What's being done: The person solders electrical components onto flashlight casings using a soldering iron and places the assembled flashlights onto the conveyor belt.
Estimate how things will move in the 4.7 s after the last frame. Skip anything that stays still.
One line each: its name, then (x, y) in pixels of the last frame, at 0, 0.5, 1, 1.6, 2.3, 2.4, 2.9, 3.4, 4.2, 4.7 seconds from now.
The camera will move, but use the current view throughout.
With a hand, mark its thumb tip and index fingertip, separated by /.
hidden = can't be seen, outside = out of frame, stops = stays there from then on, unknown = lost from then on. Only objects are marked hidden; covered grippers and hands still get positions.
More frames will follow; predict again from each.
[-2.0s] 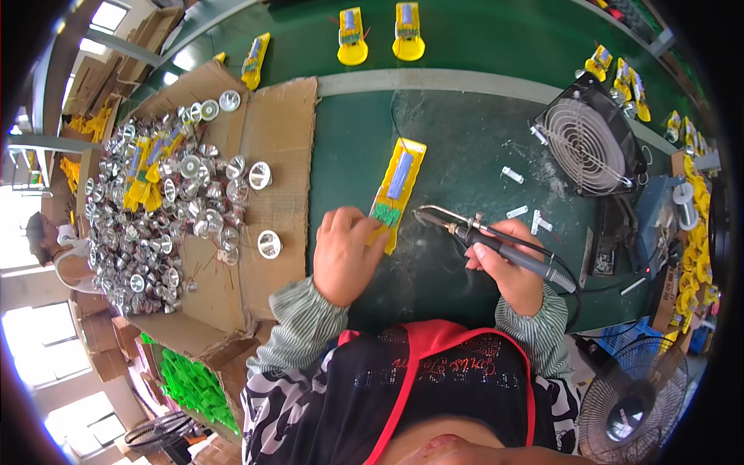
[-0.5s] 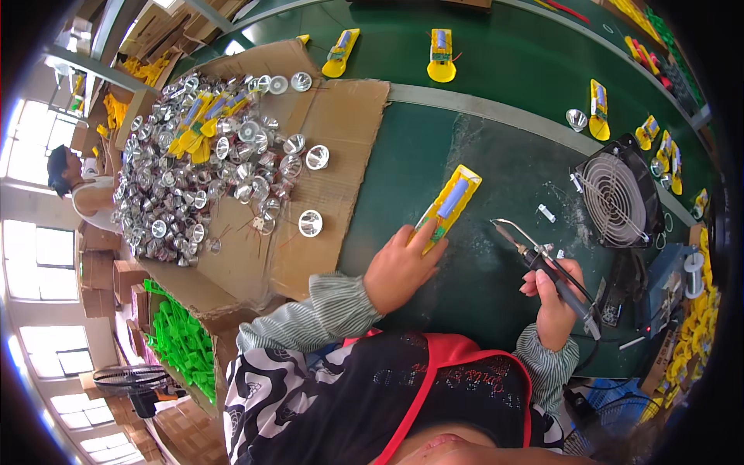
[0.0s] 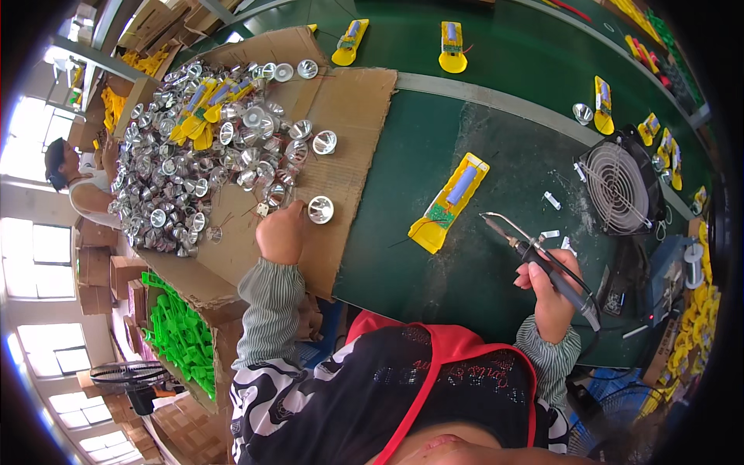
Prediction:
soldering iron: (543, 265) (528, 268) (516, 257) (510, 253) (525, 261) (526, 263) (524, 261) (515, 257) (528, 261) (547, 261)
yellow flashlight casing: (450, 202) (450, 202) (450, 202) (450, 202) (450, 202) (450, 202) (450, 202) (450, 202) (450, 202) (463, 193)
silver reflector cup: (320, 209) (385, 222) (398, 220) (415, 218) (418, 217) (417, 219) hidden hidden hidden hidden
left hand: (297, 215)/(295, 212) (393, 212)/(386, 180) (420, 218)/(415, 214) (419, 223)/(414, 220) (420, 224)/(414, 221) (419, 225)/(414, 220) (426, 226)/(424, 220) (421, 226)/(420, 222) (424, 227)/(423, 223) (437, 247)/(436, 221)
right hand: (534, 264)/(539, 255) (519, 269)/(525, 259) (498, 255)/(501, 245) (489, 250)/(492, 241) (510, 259)/(513, 251) (511, 259)/(514, 253) (507, 258)/(509, 248) (495, 254)/(497, 243) (513, 257)/(516, 249) (534, 258)/(538, 252)

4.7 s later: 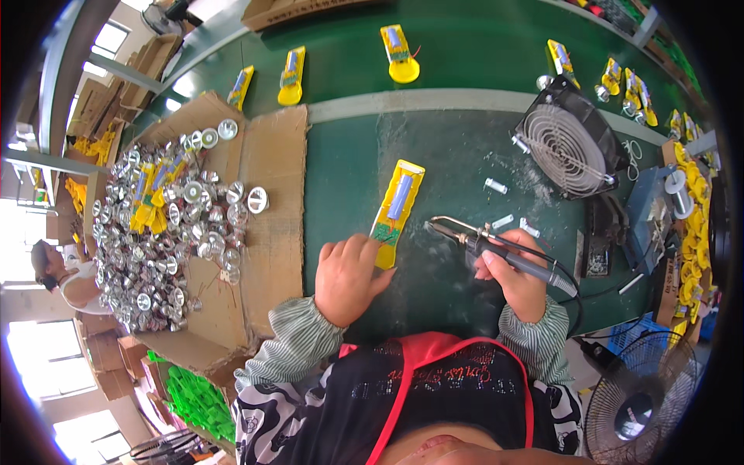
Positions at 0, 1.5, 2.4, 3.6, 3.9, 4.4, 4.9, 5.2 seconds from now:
soldering iron: (502, 253) (506, 251) (467, 258) (461, 255) (453, 250) (456, 249) (485, 249) (516, 247)
yellow flashlight casing: (395, 212) (540, 70) stops
yellow flashlight casing: (399, 53) (399, 53) (399, 53) (399, 53) (399, 53) (399, 53) (378, 211) (430, 146)
left hand: (387, 270)/(376, 246) (256, 243)/(246, 231) (365, 247)/(362, 244) (362, 244)/(356, 243) (364, 243)/(357, 244) (365, 242)/(359, 245) (373, 265)/(362, 248) (415, 198)/(405, 169)
right hand: (487, 256)/(491, 247) (495, 254)/(501, 243) (445, 262)/(447, 249) (440, 257)/(442, 244) (432, 251)/(433, 241) (433, 252)/(436, 241) (470, 253)/(473, 240) (499, 247)/(501, 236)

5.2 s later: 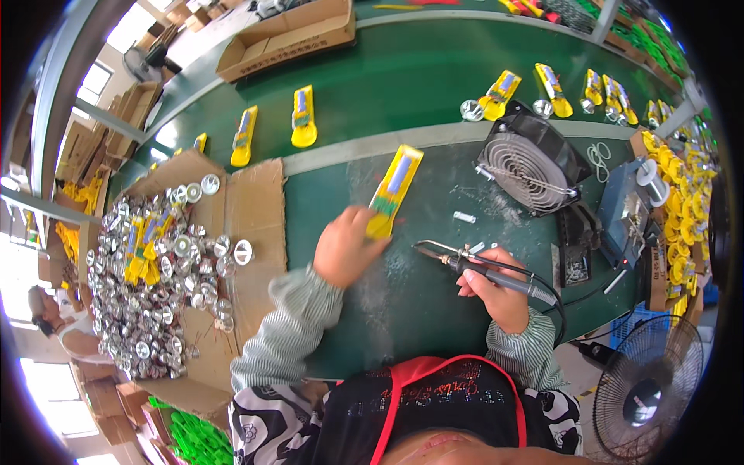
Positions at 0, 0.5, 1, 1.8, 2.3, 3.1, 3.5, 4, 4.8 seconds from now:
soldering iron: (486, 272) (492, 267) (475, 274) (469, 290) (451, 295) (464, 299) (427, 289) (417, 288) (431, 292)
yellow flashlight casing: (393, 191) (419, 122) stops
yellow flashlight casing: (303, 115) (299, 110) (307, 149) (352, 259) stops
left hand: (386, 240)/(374, 214) (340, 108)/(330, 80) (304, 179)/(301, 150) (235, 259)/(234, 253) (246, 229)/(245, 221) (328, 275)/(322, 276) (335, 294)/(328, 294) stops
right hand: (469, 275)/(471, 264) (469, 263)/(472, 256) (446, 277)/(446, 271) (454, 292)/(458, 280) (425, 303)/(429, 297) (430, 304)/(432, 292) (409, 295)/(410, 283) (398, 295)/(400, 284) (413, 299)/(414, 285)

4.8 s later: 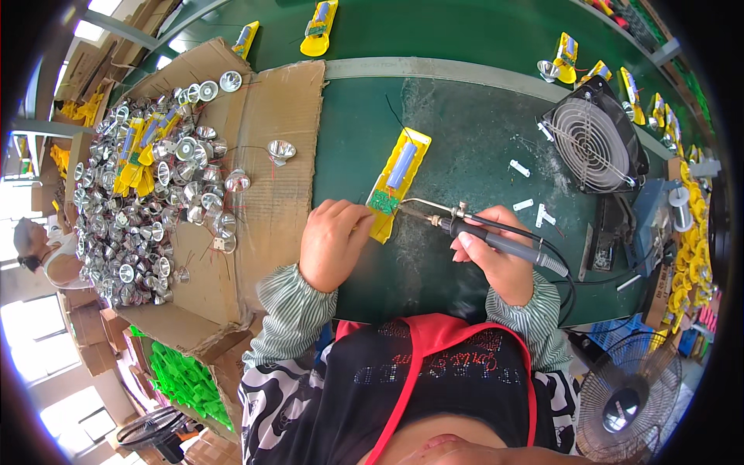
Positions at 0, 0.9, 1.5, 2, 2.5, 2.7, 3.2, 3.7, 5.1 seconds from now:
soldering iron: (486, 237) (467, 228) (486, 230) (468, 227) (488, 229) (496, 232) (531, 222) (539, 215) (513, 245)
yellow flashlight casing: (396, 184) (396, 184) (396, 184) (396, 184) (396, 184) (398, 182) (439, 125) (561, 51) (561, 51)
right hand: (466, 241)/(468, 226) (444, 228)/(447, 217) (465, 232)/(467, 220) (445, 227)/(448, 216) (467, 230)/(470, 220) (478, 232)/(481, 222) (516, 220)/(520, 212) (526, 210)/(529, 205) (498, 246)/(503, 233)

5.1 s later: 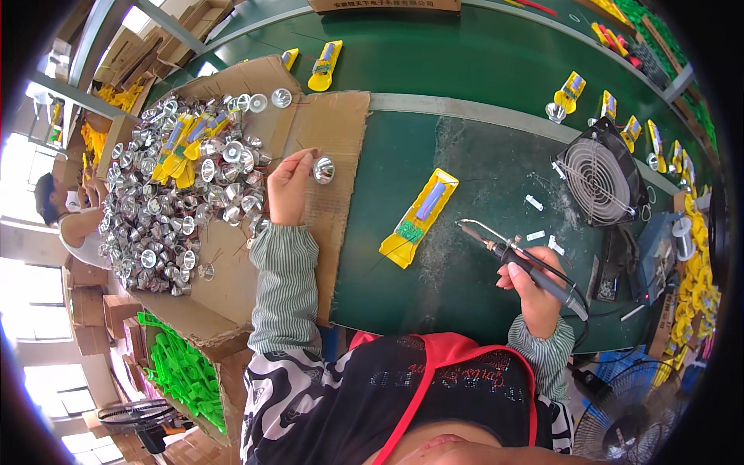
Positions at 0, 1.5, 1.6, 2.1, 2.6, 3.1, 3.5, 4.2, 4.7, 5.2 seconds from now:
soldering iron: (525, 267) (490, 259) (495, 261) (508, 267) (505, 270) (489, 263) (494, 264) (516, 267) (540, 254) (550, 249)
yellow flashlight casing: (420, 217) (420, 217) (420, 217) (420, 217) (420, 217) (420, 217) (420, 217) (419, 220) (474, 165) (565, 84)
silver reflector cup: (322, 170) (383, 238) (383, 238) (363, 246) hidden hidden hidden hidden hidden (548, 104)
left hand: (310, 158)/(310, 147) (394, 241)/(388, 239) (394, 241)/(389, 239) (384, 243)/(384, 233) (400, 239)/(396, 236) (400, 244)/(396, 241) (400, 244)/(396, 240) (399, 245)/(394, 239) (440, 209)/(441, 183) (403, 64)/(400, 37)
right hand: (513, 268)/(517, 257) (471, 260)/(475, 250) (475, 262)/(480, 252) (491, 266)/(495, 257) (488, 267)/(492, 257) (470, 261)/(475, 253) (474, 261)/(479, 253) (502, 263)/(506, 255) (527, 253)/(530, 246) (540, 243)/(543, 239)

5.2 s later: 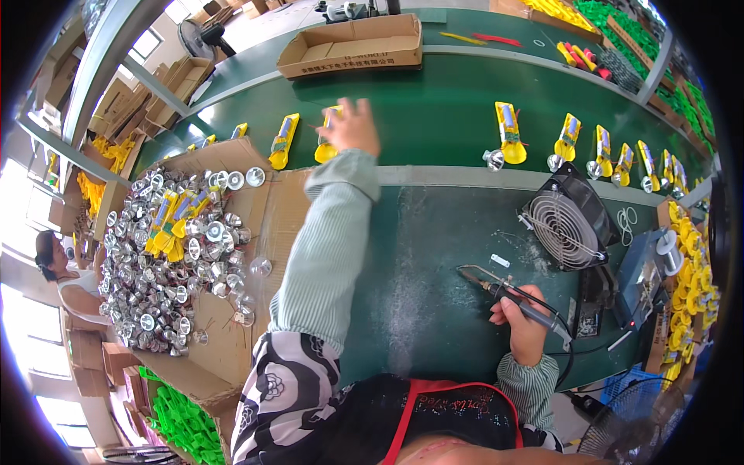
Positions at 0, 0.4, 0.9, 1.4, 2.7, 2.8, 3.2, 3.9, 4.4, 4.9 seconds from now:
soldering iron: (517, 302) (509, 301) (506, 309) (500, 315) (499, 303) (500, 304) (503, 306) (506, 304) (511, 304) (512, 310)
yellow flashlight casing: (329, 133) (345, 123) (391, 278) (389, 292) stops
small white plastic piece: hidden (340, 172) (340, 172) (340, 172) (371, 221) (389, 224) (410, 251) (415, 253) (422, 252) (411, 250)
left hand: (365, 131)/(360, 104) (347, 153)/(336, 122) (386, 312)/(385, 276) (271, 252)/(269, 252) (356, 224)/(360, 217) (376, 227)/(378, 220) (402, 249)/(398, 245) (411, 249)/(403, 246) (417, 250)/(400, 238) (278, 248)/(271, 248)
right hand: (506, 299)/(510, 294) (494, 297)/(498, 292) (494, 308)/(499, 299) (490, 314)/(494, 306) (487, 301)/(492, 294) (487, 301)/(492, 294) (489, 302)/(494, 295) (491, 300)/(496, 294) (497, 304)/(501, 295) (504, 307)/(509, 300)

